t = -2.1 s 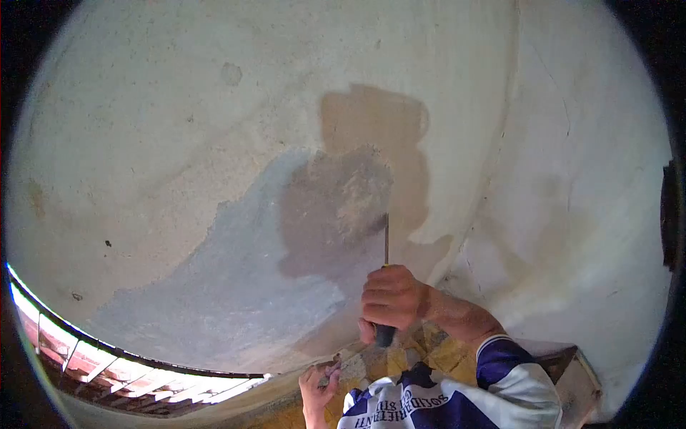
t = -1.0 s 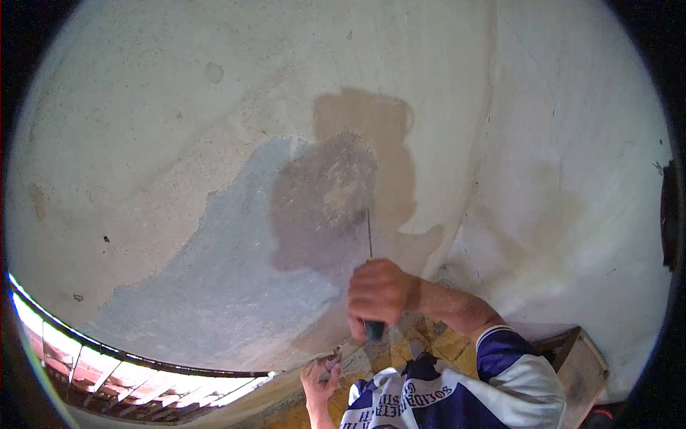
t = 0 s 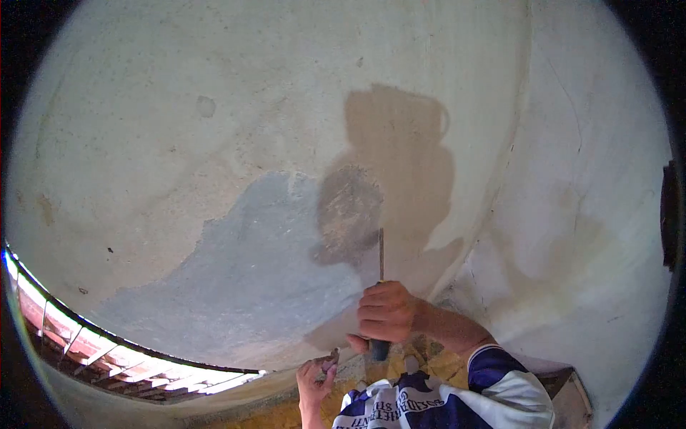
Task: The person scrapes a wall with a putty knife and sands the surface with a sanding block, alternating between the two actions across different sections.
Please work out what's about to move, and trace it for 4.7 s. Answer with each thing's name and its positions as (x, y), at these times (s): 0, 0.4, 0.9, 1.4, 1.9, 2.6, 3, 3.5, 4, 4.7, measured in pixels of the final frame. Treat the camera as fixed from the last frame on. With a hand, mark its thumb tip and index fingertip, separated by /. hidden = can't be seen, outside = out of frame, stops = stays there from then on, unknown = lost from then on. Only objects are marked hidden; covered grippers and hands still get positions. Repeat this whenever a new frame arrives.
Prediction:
putty knife with black and yellow handle: (381, 281) (369, 313) (382, 297) (379, 360) (438, 370) (423, 408) (412, 416) (369, 390) (290, 357) (305, 322)
small pale purple sandpaper pad: (328, 364) (336, 366) (336, 370) (320, 372) (317, 377) (346, 419) outside (303, 424) (279, 404) (285, 394)
left hand: (334, 367)/(327, 362) (346, 366)/(339, 361) (341, 372)/(334, 369) (322, 374)/(319, 367) (305, 378)/(314, 367) (331, 418)/(338, 411) outside (298, 422)/(296, 416) (276, 402)/(276, 398) (283, 394)/(284, 387)
right hand: (358, 335)/(371, 330) (359, 362)/(362, 353) (351, 339)/(369, 335) (370, 370)/(373, 357) (414, 397)/(434, 378) (424, 425)/(436, 410) outside/(425, 416) (376, 408)/(381, 396) (305, 382)/(298, 370) (321, 351)/(316, 337)

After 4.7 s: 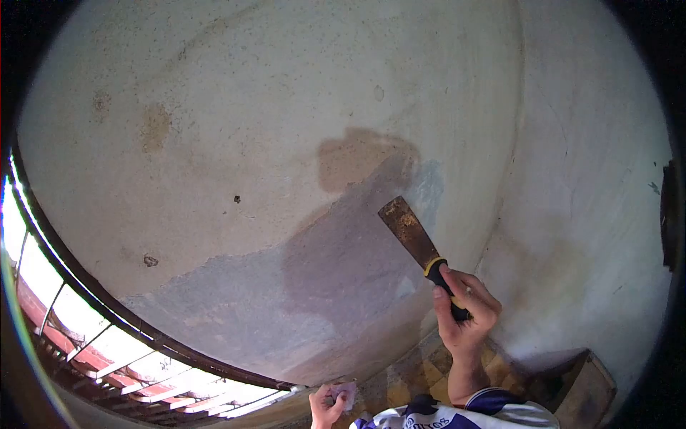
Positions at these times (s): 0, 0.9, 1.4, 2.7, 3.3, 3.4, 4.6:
putty knife with black and yellow handle: (430, 261) (426, 270) (424, 252) (428, 250) (398, 258) (415, 275) (412, 222)
small pale purple sandpaper pad: (344, 395) (342, 395) (345, 396) (369, 400) (357, 405) (355, 404) (341, 403)
left hand: (342, 395)/(342, 388) (339, 395)/(339, 387) (344, 398)/(341, 392) (367, 402)/(365, 396) (355, 405)/(348, 394) (351, 403)/(343, 392) (337, 399)/(333, 395)
right hand: (440, 287)/(446, 265) (434, 295)/(441, 273) (431, 279)/(439, 256) (430, 271)/(434, 246) (408, 292)/(416, 263) (412, 299)/(421, 270) (421, 252)/(423, 223)

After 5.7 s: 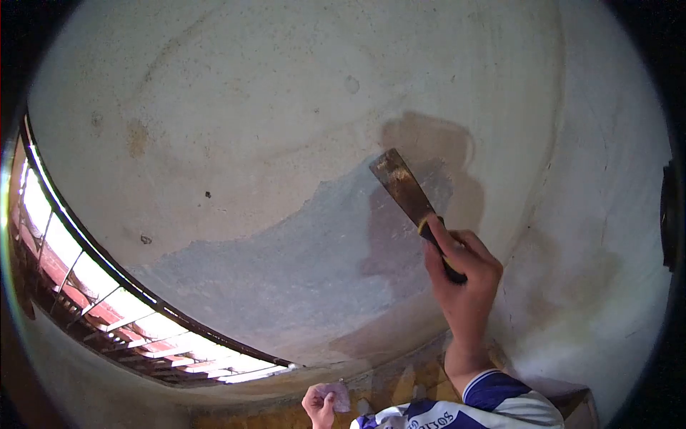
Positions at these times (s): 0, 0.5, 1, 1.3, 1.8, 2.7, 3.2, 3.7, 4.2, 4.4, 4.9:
putty knife with black and yellow handle: (423, 218) (424, 237) (412, 225) (395, 237) (383, 242) (356, 251) (381, 280) (383, 259) (404, 233) (430, 251) (398, 310)
small pale purple sandpaper pad: (337, 396) (348, 397) (347, 397) (351, 401) (351, 399) (310, 386) (314, 390) (322, 391) (335, 382) (344, 385) (334, 408)
left hand: (330, 390)/(327, 385) (344, 393)/(339, 391) (340, 394)/(335, 392) (348, 399)/(342, 395) (348, 396)/(342, 391) (309, 385)/(308, 382) (313, 387)/(311, 384) (323, 388)/(320, 385) (333, 380)/(330, 378) (341, 382)/(338, 380) (331, 407)/(325, 402)
right hand: (436, 257)/(441, 225) (425, 271)/(433, 236) (416, 256)/(423, 221) (409, 268)/(407, 236) (404, 285)/(401, 255) (363, 285)/(366, 252) (381, 308)/(387, 281) (394, 285)/(398, 256) (408, 268)/(410, 236) (428, 284)/(443, 250) (415, 344)/(431, 321)

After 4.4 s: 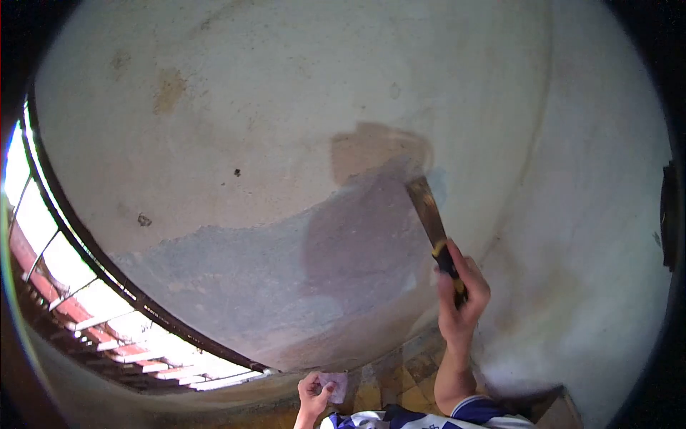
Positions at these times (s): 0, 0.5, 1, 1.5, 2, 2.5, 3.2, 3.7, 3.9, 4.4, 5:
putty knife with black and yellow handle: (438, 243) (401, 302) (338, 370) (293, 423) (314, 418) (247, 375) (238, 308) (241, 311) (253, 364) (247, 310) (259, 385)
small pale purple sandpaper pad: (334, 386) (326, 410) (309, 425) outside outside (260, 421) (266, 410) (270, 408) (269, 405) (271, 407) outside
left hand: (331, 383)/(328, 381) (322, 409)/(316, 405) (306, 426)/(299, 419) outside outside/(243, 423) (254, 420)/(250, 412) (261, 409)/(257, 402) (265, 407)/(261, 400) (266, 404)/(261, 397) (266, 404)/(262, 397) (255, 428)/(251, 422)
right hand: (437, 273)/(450, 242) (422, 331)/(431, 310) (375, 379)/(380, 355) outside/(281, 416) (291, 420)/(306, 409) outside/(245, 428) (220, 396)/(233, 370) (226, 400)/(241, 375) outside/(255, 409) (235, 408)/(246, 375) outside/(255, 419)

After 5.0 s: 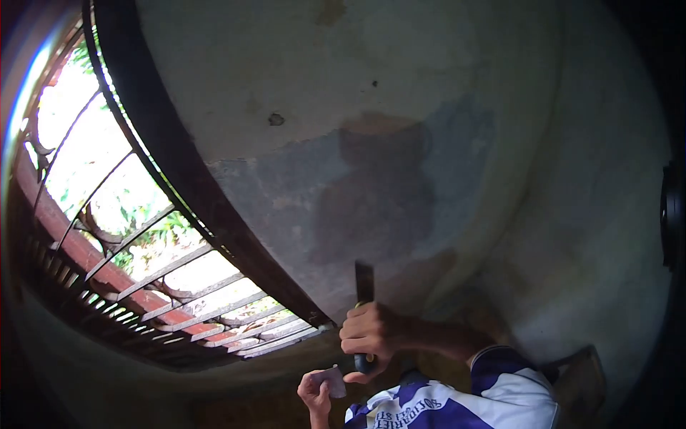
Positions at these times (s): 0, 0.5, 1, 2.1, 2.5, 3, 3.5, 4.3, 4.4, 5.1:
putty knife with black and yellow handle: (366, 306) (404, 368) (480, 212) (471, 168) (452, 177) (464, 177) (464, 170) (477, 191) (470, 194) (394, 210)
small pale purple sandpaper pad: (332, 382) (332, 390) (349, 373) (372, 340) (354, 343) (333, 347) (357, 337) (390, 337) (395, 339) (373, 357)
left hand: (327, 381)/(323, 374) (325, 386)/(323, 377) (343, 370)/(339, 362) (368, 337)/(364, 333) (350, 341)/(347, 336) (332, 345)/(329, 339) (356, 333)/(352, 331) (388, 335)/(384, 330) (391, 337)/(387, 332) (370, 356)/(363, 350)
right hand: (347, 375)/(360, 349) (388, 367)/(399, 370) (507, 242)/(494, 219) (501, 186)/(488, 182) (469, 195)/(467, 201) (474, 185)/(476, 191) (475, 180)/(477, 186) (483, 226)/(508, 227) (476, 252)/(497, 240) (415, 314)/(414, 288)

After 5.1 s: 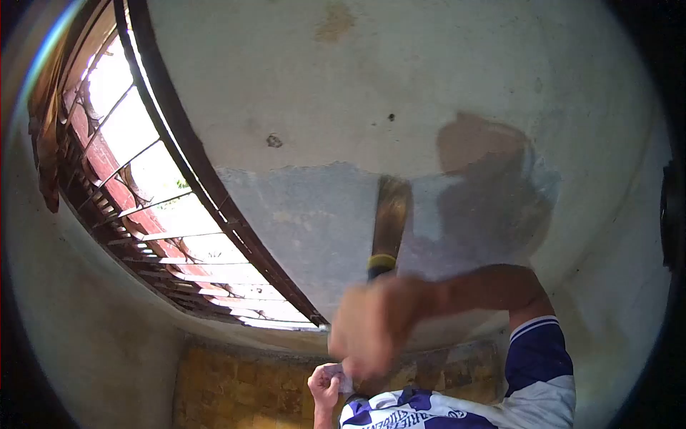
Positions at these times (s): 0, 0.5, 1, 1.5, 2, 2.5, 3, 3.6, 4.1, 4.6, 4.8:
putty knife with black and yellow handle: (382, 264) (323, 312) (312, 356) (474, 369) (456, 330) (498, 272) (483, 252) (475, 267) (465, 248) (461, 260) (470, 256)
small pale purple sandpaper pad: (340, 376) (302, 372) (300, 374) (306, 350) (331, 271) (340, 271) stops
left hand: (338, 374)/(334, 367) (295, 371)/(293, 363) (294, 369)/(297, 361) (302, 345)/(301, 339) (353, 289)/(341, 281) (359, 289)/(344, 279) (360, 291)/(345, 283) stops
right hand: (347, 373)/(362, 349) (284, 387)/(299, 367) (311, 392)/(314, 369) (451, 389)/(466, 382) (445, 353)/(463, 348) (494, 297)/(503, 294) (480, 279)/(494, 274) (467, 290)/(478, 291) (462, 270)/(475, 272) (454, 284)/(468, 283) (466, 279)/(477, 280)

